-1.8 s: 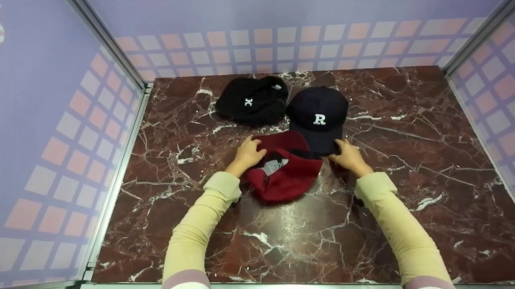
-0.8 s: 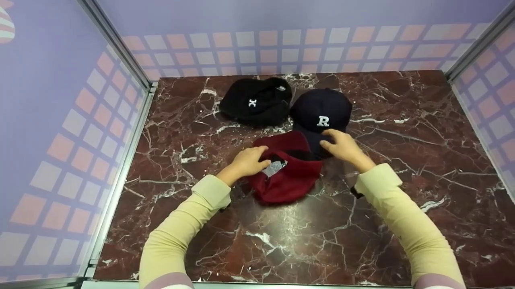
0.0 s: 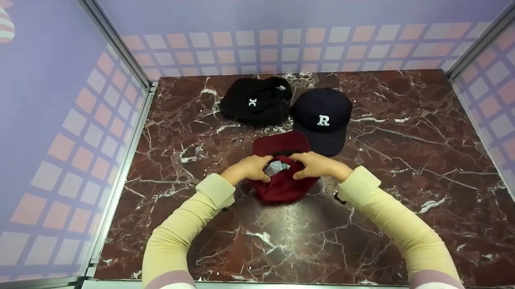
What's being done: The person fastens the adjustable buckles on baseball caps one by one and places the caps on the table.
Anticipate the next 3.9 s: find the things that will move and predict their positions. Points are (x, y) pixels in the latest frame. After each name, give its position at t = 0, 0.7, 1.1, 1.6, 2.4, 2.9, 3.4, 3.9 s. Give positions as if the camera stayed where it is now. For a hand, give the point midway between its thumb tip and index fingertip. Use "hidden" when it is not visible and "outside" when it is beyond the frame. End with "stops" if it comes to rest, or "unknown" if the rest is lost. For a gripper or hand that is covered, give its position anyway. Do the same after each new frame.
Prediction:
red Colorado baseball cap: (284, 168) (284, 166) (287, 169) (290, 172) (290, 170) (293, 171) stops
left hand: (269, 165) (268, 167) (270, 163) (266, 161) (258, 165) (267, 166) (271, 165) (273, 164)
right hand: (288, 165) (299, 175) (306, 172) (302, 170) (311, 168) (304, 162) (300, 147) (300, 143)

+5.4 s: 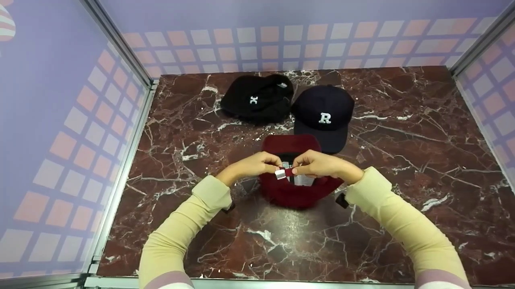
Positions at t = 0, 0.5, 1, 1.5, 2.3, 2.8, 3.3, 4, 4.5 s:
right hand: (292, 171) (291, 172) (288, 172) (300, 167) (293, 168) (303, 170) (299, 169) (307, 171) (304, 169)

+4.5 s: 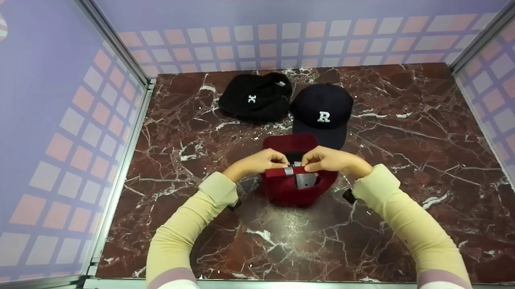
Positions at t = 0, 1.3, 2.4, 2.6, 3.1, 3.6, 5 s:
red Colorado baseball cap: (298, 170) (293, 172) (295, 171) (295, 171) (295, 171) (294, 173) (293, 149)
left hand: (284, 166) (284, 179) (275, 164) (264, 154) (260, 165) (259, 174) (262, 134)
right hand: (303, 169) (311, 170) (314, 149) (320, 143) (323, 150) (314, 158) (320, 132)

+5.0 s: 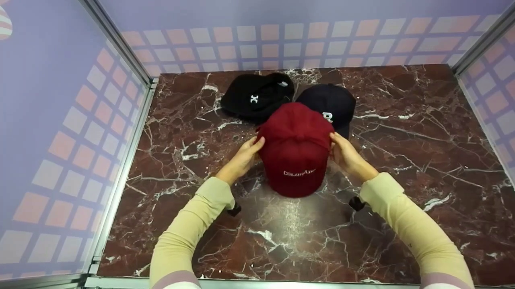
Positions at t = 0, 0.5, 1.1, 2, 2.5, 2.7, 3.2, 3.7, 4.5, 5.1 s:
red Colorado baseball cap: (295, 149) (294, 166) (292, 167) (292, 165) (292, 166) (292, 167) (292, 171) (291, 183) (292, 193) (288, 196)
left hand: (264, 134) (262, 141) (261, 144) (263, 141) (264, 141) (264, 141) (267, 139) (272, 147) (266, 154) (267, 153)
right hand: (323, 132) (320, 141) (318, 139) (294, 118) (284, 126) (286, 127) (288, 130) (289, 144) (289, 151) (306, 159)

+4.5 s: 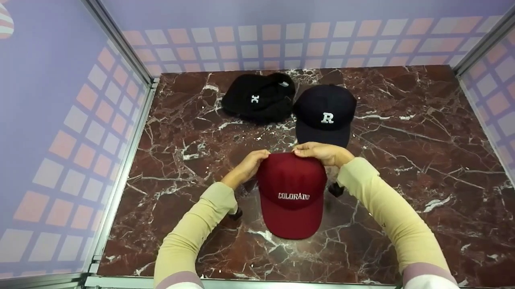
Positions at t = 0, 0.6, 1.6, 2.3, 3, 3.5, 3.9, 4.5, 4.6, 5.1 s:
red Colorado baseball cap: (292, 193) (289, 196) (291, 194) (303, 177) (314, 164) (319, 158) (322, 156) stops
left hand: (267, 154) (268, 153) (262, 166) (271, 148) (282, 136) (287, 130) (291, 127) (288, 125) (284, 123) (261, 115)
right hand: (290, 152) (306, 159) (316, 169) (326, 149) (344, 134) (346, 127) (348, 126) (352, 123) (353, 122) (366, 124)

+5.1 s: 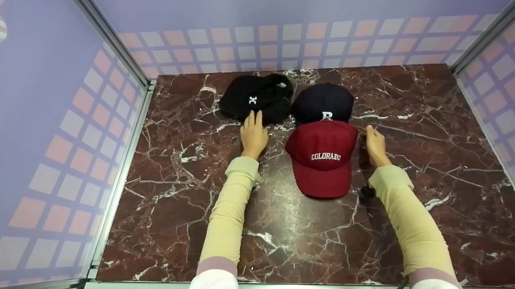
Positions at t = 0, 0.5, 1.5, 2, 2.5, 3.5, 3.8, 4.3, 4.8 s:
black baseball cap with white emblem: (257, 99) (256, 100) (257, 111) (256, 118) (256, 121) (256, 123) (257, 130) (258, 135) (256, 137)
left hand: (259, 117) (254, 121) (247, 133) (237, 140) (239, 139) (254, 150) (254, 156) (251, 163) (243, 161)
right hand: (364, 124) (364, 126) (364, 129) (364, 129) (364, 130) (364, 130) (362, 131) (345, 116) (299, 130)

